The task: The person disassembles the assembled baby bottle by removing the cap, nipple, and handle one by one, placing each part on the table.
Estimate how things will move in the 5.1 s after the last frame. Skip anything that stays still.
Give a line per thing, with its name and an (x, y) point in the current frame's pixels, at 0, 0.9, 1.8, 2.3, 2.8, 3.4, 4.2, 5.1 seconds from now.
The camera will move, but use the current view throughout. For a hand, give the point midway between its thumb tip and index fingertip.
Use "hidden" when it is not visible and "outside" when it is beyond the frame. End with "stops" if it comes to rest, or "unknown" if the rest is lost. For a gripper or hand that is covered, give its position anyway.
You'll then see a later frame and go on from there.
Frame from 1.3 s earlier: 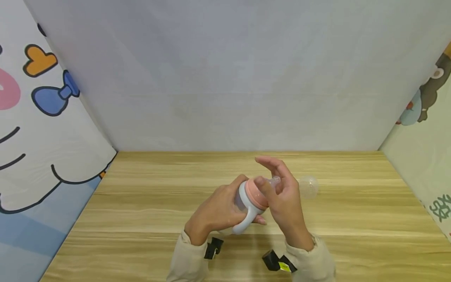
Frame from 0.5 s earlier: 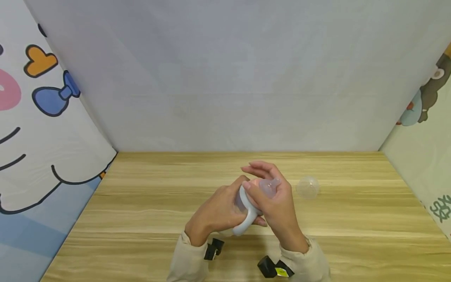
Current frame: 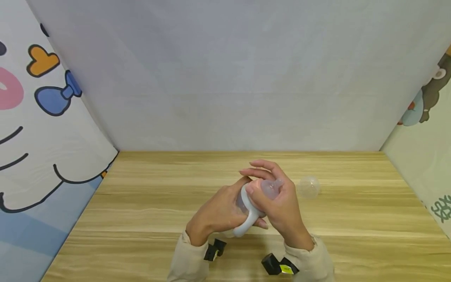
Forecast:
nipple with pink collar and straw: (265, 191) (262, 189) (259, 184) (261, 185) (267, 183) (276, 180) (294, 175) (310, 174)
gray bottle handle ring: (250, 210) (247, 207) (243, 203) (245, 203) (246, 202) stops
left hand: (260, 200) (256, 203) (253, 192) (255, 190) (253, 198) stops
right hand: (245, 174) (253, 177) (244, 182) (243, 182) (248, 179) (257, 176) (274, 170) (287, 167)

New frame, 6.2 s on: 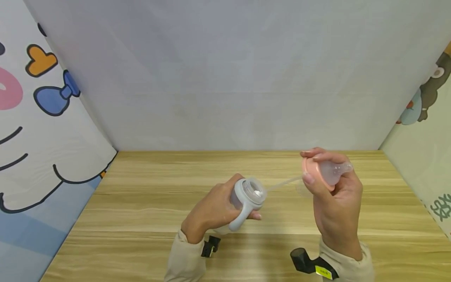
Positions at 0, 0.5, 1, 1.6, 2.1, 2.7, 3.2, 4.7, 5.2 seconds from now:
nipple with pink collar and straw: (324, 174) (326, 174) (328, 175) (327, 175) (333, 178) (334, 175) (324, 164) (294, 165) (289, 168)
right hand: (301, 166) (303, 168) (305, 167) (305, 167) (311, 170) (314, 166) (307, 158) (277, 158) (272, 164)

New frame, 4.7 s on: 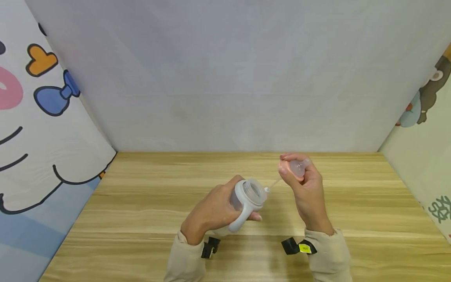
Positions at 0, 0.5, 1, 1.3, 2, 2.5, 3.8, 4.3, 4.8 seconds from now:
nipple with pink collar and straw: (294, 170) (289, 173) (287, 173) (288, 172) (289, 175) (287, 182) (282, 189) stops
right hand: (276, 162) (271, 168) (270, 168) (271, 166) (272, 170) (274, 177) (271, 179) (269, 164) (250, 176)

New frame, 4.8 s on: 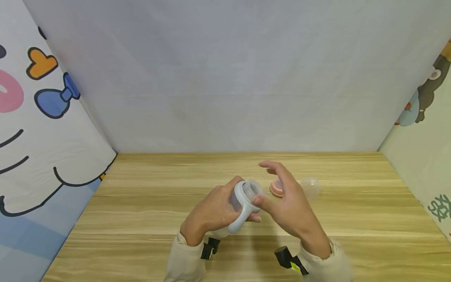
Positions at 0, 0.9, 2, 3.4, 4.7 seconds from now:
translucent baby bottle body: (233, 206) (233, 205) (232, 198) (230, 196) (228, 196)
gray bottle handle ring: (246, 202) (247, 200) (274, 181) (264, 184) (258, 188)
left hand: (251, 200) (241, 196) (242, 193) (241, 192) (239, 190)
right hand: (249, 177) (236, 186) (260, 169) (256, 173) (251, 179)

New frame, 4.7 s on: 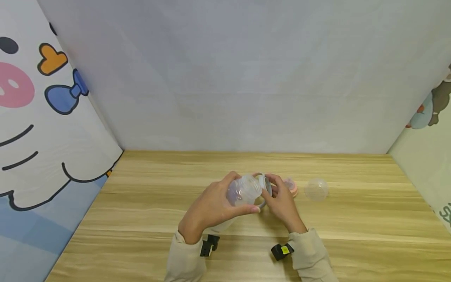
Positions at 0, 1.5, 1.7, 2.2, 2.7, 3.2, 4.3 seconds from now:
translucent baby bottle body: (236, 196) (238, 195) (238, 194) (239, 182) (235, 170) (235, 168) (238, 176)
left hand: (247, 191) (248, 188) (248, 187) (244, 178) (238, 168) (230, 163) (236, 168)
right hand: (258, 179) (291, 160) (297, 163) (304, 161) (304, 159) (299, 158) (298, 157)

